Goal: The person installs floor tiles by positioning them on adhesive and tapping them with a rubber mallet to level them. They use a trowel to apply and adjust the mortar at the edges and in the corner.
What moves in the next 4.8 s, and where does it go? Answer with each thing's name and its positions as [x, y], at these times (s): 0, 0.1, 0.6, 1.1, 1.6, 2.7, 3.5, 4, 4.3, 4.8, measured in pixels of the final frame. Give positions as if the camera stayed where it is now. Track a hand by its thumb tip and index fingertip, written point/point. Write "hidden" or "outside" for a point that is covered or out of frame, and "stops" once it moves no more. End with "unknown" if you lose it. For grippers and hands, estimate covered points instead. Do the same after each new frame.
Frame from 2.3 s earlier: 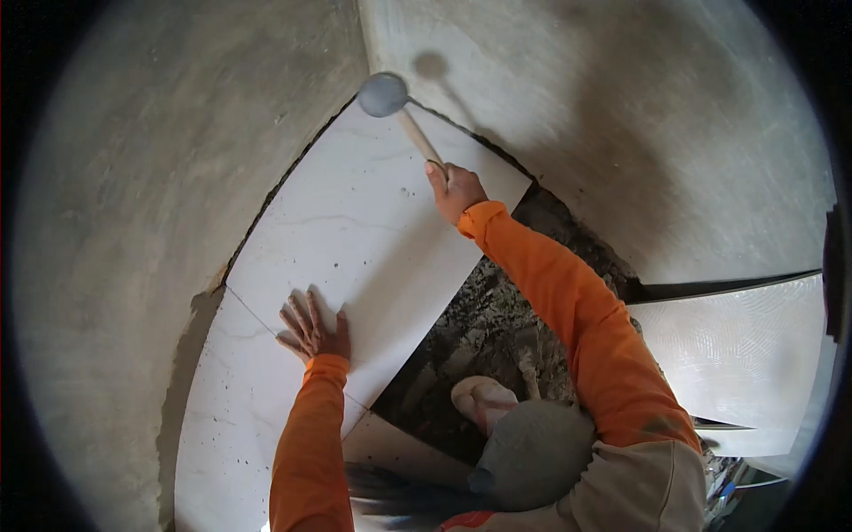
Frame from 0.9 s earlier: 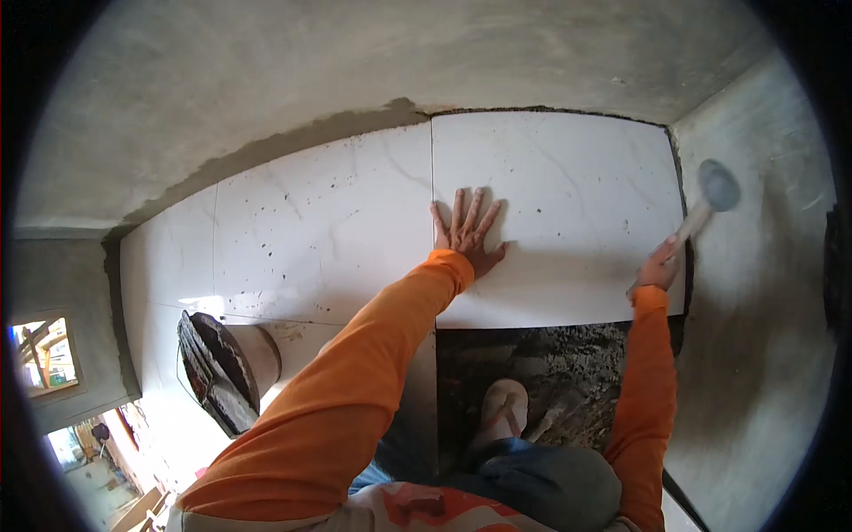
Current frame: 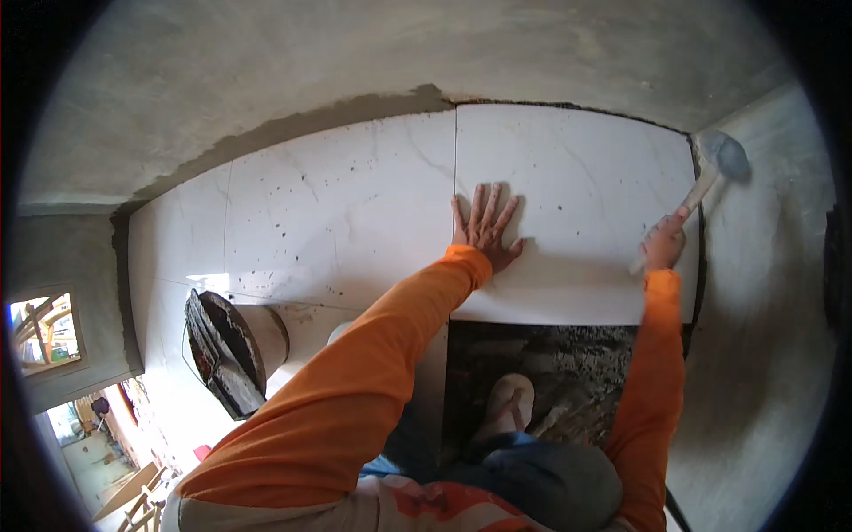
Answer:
rubber mallet with wooden handle: [707, 180] [631, 178] [633, 154] [635, 172] [628, 150] [663, 177] [703, 203] [690, 248] [663, 248] [691, 365]
left hand: [518, 246]/[512, 200] [499, 240]/[491, 196] [504, 243]/[494, 200] [489, 170]/[466, 133] [489, 172]/[467, 134] [496, 201]/[476, 157] [480, 276]/[470, 232] [482, 267]/[478, 221] [480, 219]/[467, 182] [604, 191]/[600, 151]
right hand: [670, 222]/[645, 239] [628, 211]/[618, 240] [619, 198]/[614, 223] [643, 208]/[637, 215] [611, 204]/[609, 217] [672, 204]/[660, 223] [667, 240]/[655, 257] [659, 288]/[652, 293] [649, 298]/[648, 308] [654, 389]/[649, 387]

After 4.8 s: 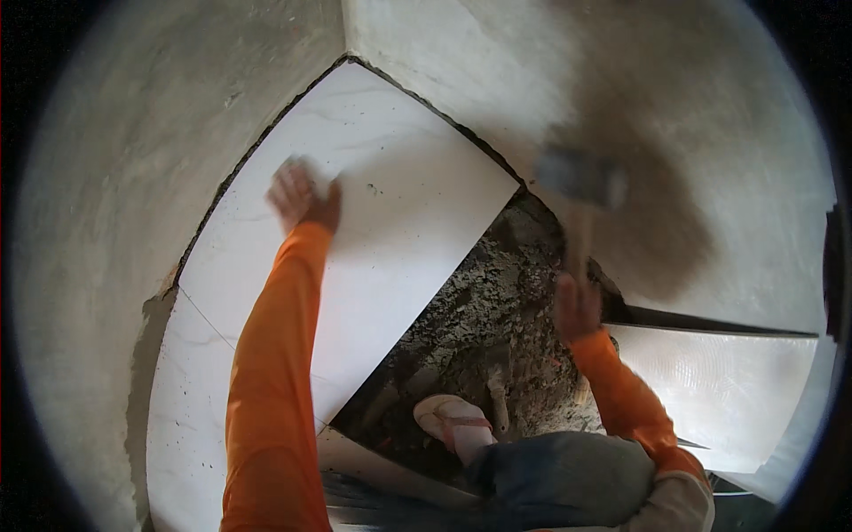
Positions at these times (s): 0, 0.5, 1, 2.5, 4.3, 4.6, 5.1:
rubber mallet with wooden handle: [579, 206] [581, 292] [582, 302] [584, 408] stops
mortar trowel with yellowish handle: hidden hidden hidden [590, 345] [495, 258] [488, 251] [537, 282]
left hand: [335, 183]/[297, 161] [507, 304]/[500, 262] [555, 365]/[558, 324] [309, 467]/[293, 455] [297, 471]/[283, 461] [297, 470]/[283, 460] [302, 475]/[285, 465]
right hand: [559, 277]/[558, 274] [570, 343]/[559, 358] [571, 354]/[560, 362] [596, 351]/[605, 345] [487, 263]/[466, 285] [485, 258]/[466, 277] [538, 294]/[519, 311]

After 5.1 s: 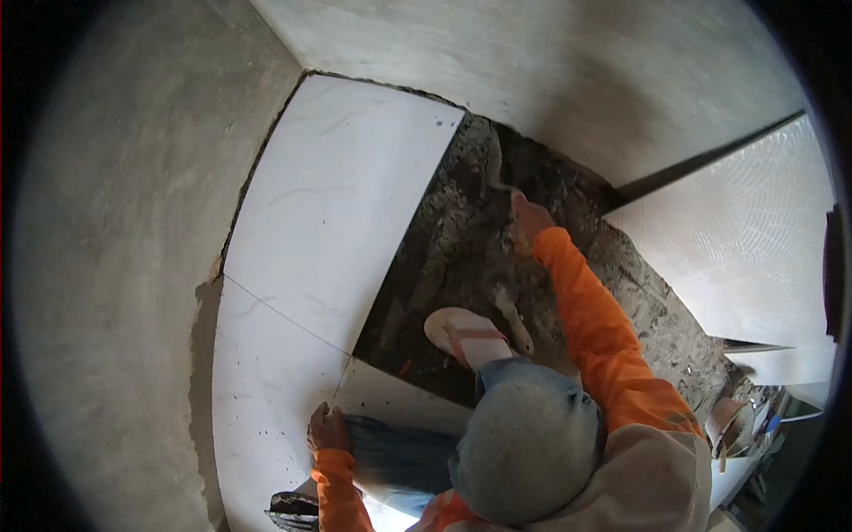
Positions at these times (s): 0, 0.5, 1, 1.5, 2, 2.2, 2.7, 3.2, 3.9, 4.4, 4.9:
mortar trowel with yellowish handle: [503, 184] [579, 220] [580, 244] stops
putty knife scraper: [507, 306] [507, 306] [424, 168] [349, 62] [340, 80] [367, 82] [333, 86] [340, 82] [332, 104] [379, 91] [355, 90]
left hand: [337, 413]/[325, 409] [334, 346]/[303, 341] [330, 327]/[301, 318] [334, 337]/[305, 325] [333, 345]/[304, 328] stops
right hand: [517, 199]/[509, 222] [576, 248]/[592, 237] [530, 322]/[540, 298] [377, 69]/[372, 61] [362, 83]/[361, 81] [392, 84]/[393, 82] [350, 108]/[350, 89] [349, 97]/[353, 90] [345, 119]/[350, 110] [388, 109]/[391, 101] [364, 110]/[364, 99]

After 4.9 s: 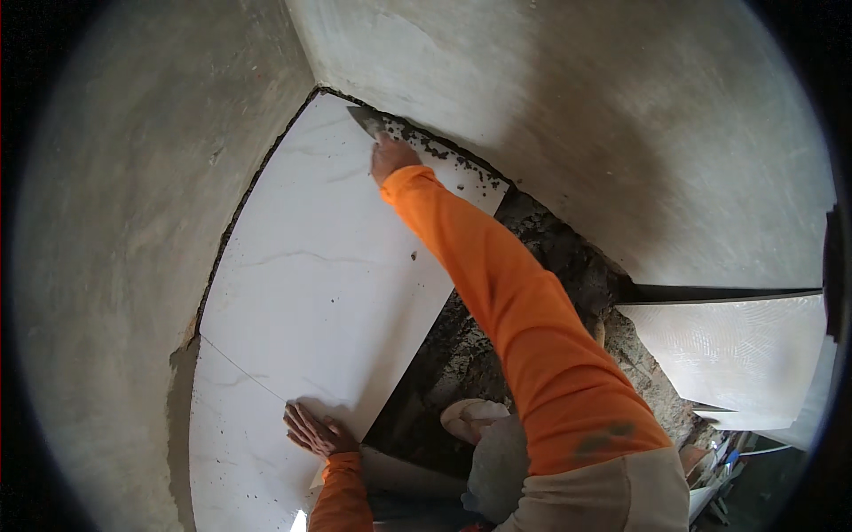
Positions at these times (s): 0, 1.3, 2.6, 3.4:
putty knife scraper: [371, 125] [370, 148] [555, 405] [555, 408]
left hand: [324, 420]/[294, 404] [329, 418]/[300, 401] [544, 365]/[545, 351] [390, 347]/[361, 317]
right hand: [378, 152]/[379, 137] [383, 181]/[387, 173] [537, 420]/[544, 409] [593, 335]/[609, 316]

